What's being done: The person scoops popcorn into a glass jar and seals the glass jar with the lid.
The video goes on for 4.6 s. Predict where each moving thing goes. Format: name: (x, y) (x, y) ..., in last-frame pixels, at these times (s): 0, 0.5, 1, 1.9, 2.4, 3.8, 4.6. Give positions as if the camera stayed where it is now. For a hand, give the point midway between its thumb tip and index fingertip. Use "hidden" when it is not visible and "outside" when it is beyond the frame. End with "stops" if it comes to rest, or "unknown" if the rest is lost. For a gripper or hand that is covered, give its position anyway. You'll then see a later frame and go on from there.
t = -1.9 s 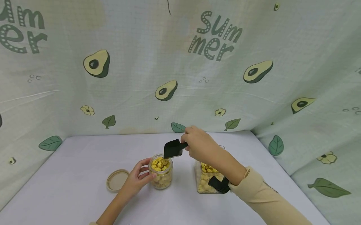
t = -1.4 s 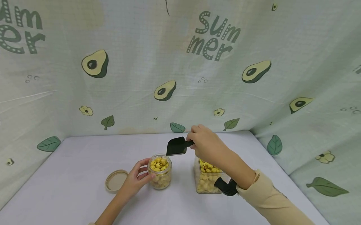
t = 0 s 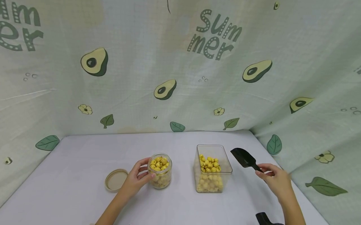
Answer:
black plastic scoop: (248, 161) (245, 171) stops
left hand: (152, 168) (152, 169) (152, 168) (152, 168) (152, 168) (153, 169) (124, 172)
right hand: (260, 171) (256, 180) (253, 182) (244, 157) (186, 166) (165, 167) (165, 167)

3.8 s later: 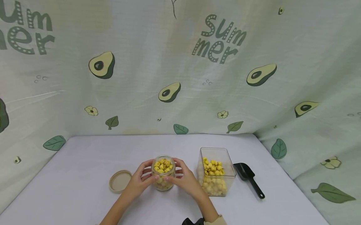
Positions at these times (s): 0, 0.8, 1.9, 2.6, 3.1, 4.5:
round beige jar lid: (121, 181) (121, 181) (121, 181) (122, 176) (134, 168) (154, 159)
left hand: (157, 170) (129, 173) (118, 185) (120, 178) (132, 171) (156, 159)

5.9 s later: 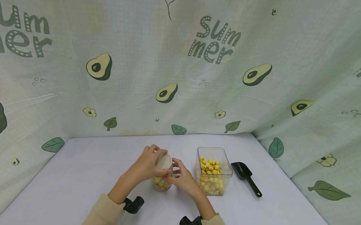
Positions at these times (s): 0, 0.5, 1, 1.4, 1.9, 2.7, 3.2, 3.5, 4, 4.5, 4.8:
left hand: (169, 164) (169, 164) (169, 165) (169, 165) (169, 167) (166, 160) (161, 161) (162, 161) (164, 163) stops

